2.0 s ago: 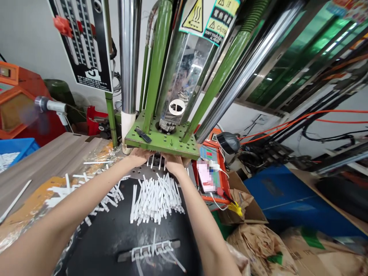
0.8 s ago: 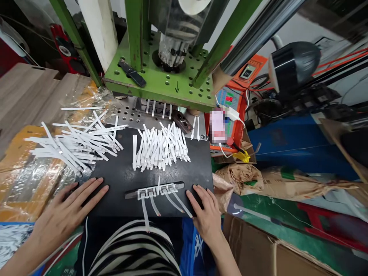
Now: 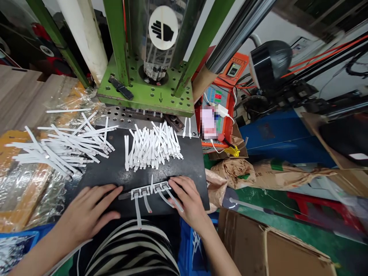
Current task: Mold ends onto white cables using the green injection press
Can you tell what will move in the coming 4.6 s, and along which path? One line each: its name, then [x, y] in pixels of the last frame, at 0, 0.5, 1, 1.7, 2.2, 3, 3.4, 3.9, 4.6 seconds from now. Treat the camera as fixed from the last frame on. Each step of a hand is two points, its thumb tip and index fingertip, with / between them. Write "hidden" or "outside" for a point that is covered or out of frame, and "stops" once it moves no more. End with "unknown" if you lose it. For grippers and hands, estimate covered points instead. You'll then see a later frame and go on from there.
slotted metal fixture bar: [147, 191] [151, 191] [148, 192] [136, 199] [136, 199] [136, 199] [145, 196] [122, 203] [122, 203]
white plastic runner: [151, 188] [151, 168] hidden hidden hidden hidden hidden hidden hidden
bunch of white cables: [155, 204] [155, 204] [153, 208] [152, 142] hidden hidden hidden hidden hidden
flat white cable: hidden hidden hidden hidden hidden [58, 188] [139, 207] [147, 212] [147, 212]
flat white cable: hidden hidden hidden hidden hidden [164, 175] [166, 208] stops
left hand: [113, 208]/[121, 191] [117, 192]/[128, 190] [124, 201]/[133, 186] [148, 149]/[142, 156] [99, 151]/[101, 153] [79, 167]/[85, 157] [141, 198]/[145, 196] [133, 192]/[136, 188] [88, 146]/[88, 142]
right hand: [173, 198]/[169, 184] [168, 152]/[159, 152] [220, 192]/[218, 185] [158, 141]/[166, 148] [117, 132]/[117, 134] [152, 183]/[149, 184] [158, 198]/[153, 198] [150, 180]/[137, 184] [140, 166]/[135, 169]

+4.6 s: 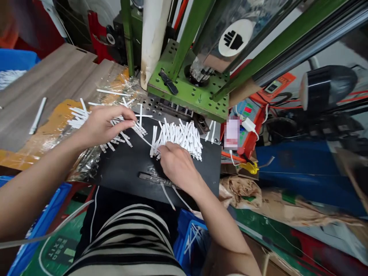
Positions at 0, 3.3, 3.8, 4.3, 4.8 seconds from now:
slotted metal fixture bar: [156, 179] [188, 95] [189, 93] [189, 91] [189, 89]
bunch of white cables: hidden [179, 110] [181, 105] [181, 104] [184, 101]
left hand: [134, 125]/[132, 122] [164, 93]/[173, 90] [170, 92]/[169, 85] [179, 95]/[184, 89] [109, 184]/[125, 171]
right hand: [166, 155]/[161, 157] [203, 107]/[195, 100] unknown

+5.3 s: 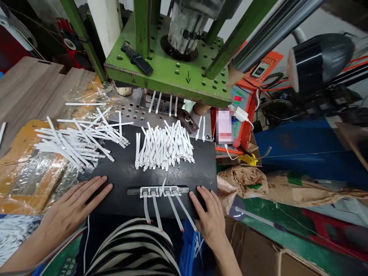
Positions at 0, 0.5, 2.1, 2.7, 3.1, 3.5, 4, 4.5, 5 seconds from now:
slotted metal fixture bar: [158, 191] [158, 191] hidden [153, 200] [153, 200] [153, 200] [158, 196] stops
bunch of white cables: [166, 211] [166, 211] hidden [165, 143] hidden hidden hidden hidden hidden
flat white cable: hidden hidden hidden hidden hidden hidden [140, 205] [159, 223] [142, 212]
flat white cable: hidden hidden hidden hidden hidden hidden [181, 206] [175, 219] [172, 224]
right hand: [205, 212]/[192, 192] [205, 210]/[190, 191] [205, 202]/[202, 192] [175, 139]/[181, 147] [141, 142]/[142, 145] [134, 154]/[130, 153] [169, 199]/[164, 199] [170, 203]/[164, 201] [168, 202]/[163, 203]

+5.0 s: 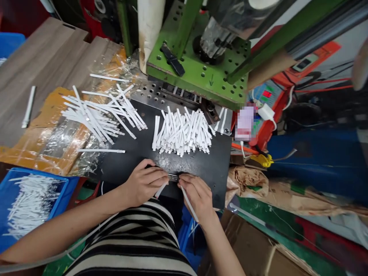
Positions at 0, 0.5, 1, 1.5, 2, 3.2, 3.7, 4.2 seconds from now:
slotted metal fixture bar: hidden hidden hidden [197, 74] [197, 74] hidden [222, 178] [173, 176]
slotted metal fixture bar: [173, 178] [175, 177] [163, 174] [163, 174] [171, 176] [174, 179] [179, 179] [152, 138]
white plastic runner: hidden hidden hidden hidden [203, 73] hidden [227, 178] [179, 177]
bunch of white cables: hidden hidden hidden [193, 87] [193, 87] [193, 88] [249, 194] [183, 195]
flat white cable: [162, 189] [177, 195] [177, 195] [177, 195] [177, 195] [177, 195] [177, 195] [153, 158]
flat white cable: [190, 203] [196, 203] [192, 197] [192, 197] [192, 197] [192, 197] [192, 197] [170, 158]
flat white cable: hidden hidden hidden [216, 185] [204, 200] [202, 196] [202, 196] hidden
left hand: [167, 182]/[172, 180] [170, 182]/[174, 180] [119, 152]/[119, 154] [135, 155]/[143, 152] [159, 179]/[166, 178] [188, 67]/[189, 53] [157, 175]/[159, 174] [122, 129]/[129, 125]
right hand: [182, 185]/[178, 185] [188, 179]/[174, 178] [135, 137]/[133, 140] [193, 181]/[190, 181] [191, 185]/[186, 184] [217, 75]/[219, 62] [250, 192]/[235, 181] [210, 191]/[195, 177]

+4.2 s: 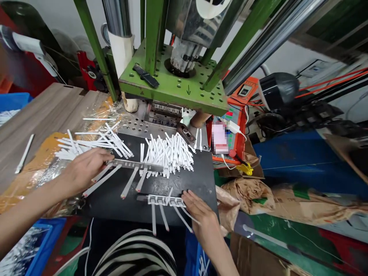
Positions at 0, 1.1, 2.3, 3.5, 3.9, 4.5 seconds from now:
slotted metal fixture bar: [163, 200] [152, 198] [152, 198] hidden hidden [154, 201]
white plastic runner: [167, 199] [153, 198] [153, 198] hidden hidden [157, 173]
bunch of white cables: [171, 218] hidden hidden hidden hidden [150, 215]
left hand: [108, 161]/[115, 156] [159, 106]/[159, 106] unknown
right hand: [198, 210]/[181, 196] [183, 110]/[180, 103] unknown

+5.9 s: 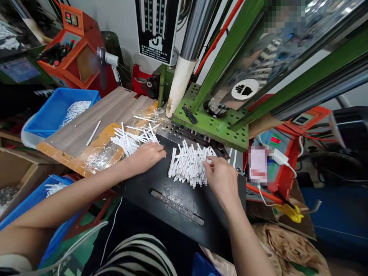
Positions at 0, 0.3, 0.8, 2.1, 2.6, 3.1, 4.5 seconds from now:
slotted metal fixture bar: hidden hidden hidden hidden hidden [207, 127] [216, 133]
flat white cable: hidden hidden [133, 182] [175, 213] stops
flat white cable: hidden hidden hidden [174, 178] [182, 189] [198, 234] [192, 230]
flat white cable: hidden hidden hidden hidden hidden [151, 188] [163, 212]
left hand: [164, 155]/[164, 159] [156, 153]/[154, 158] [147, 169]/[156, 165] [168, 179]/[171, 180] [166, 156]/[165, 158] [161, 189]/[165, 191] [190, 129]/[197, 121]
right hand: [203, 161]/[202, 159] [159, 140]/[158, 141] [185, 156]/[181, 158] [189, 202]/[181, 199] [191, 202]/[185, 199] [193, 219]/[188, 218] [231, 148]/[223, 137]

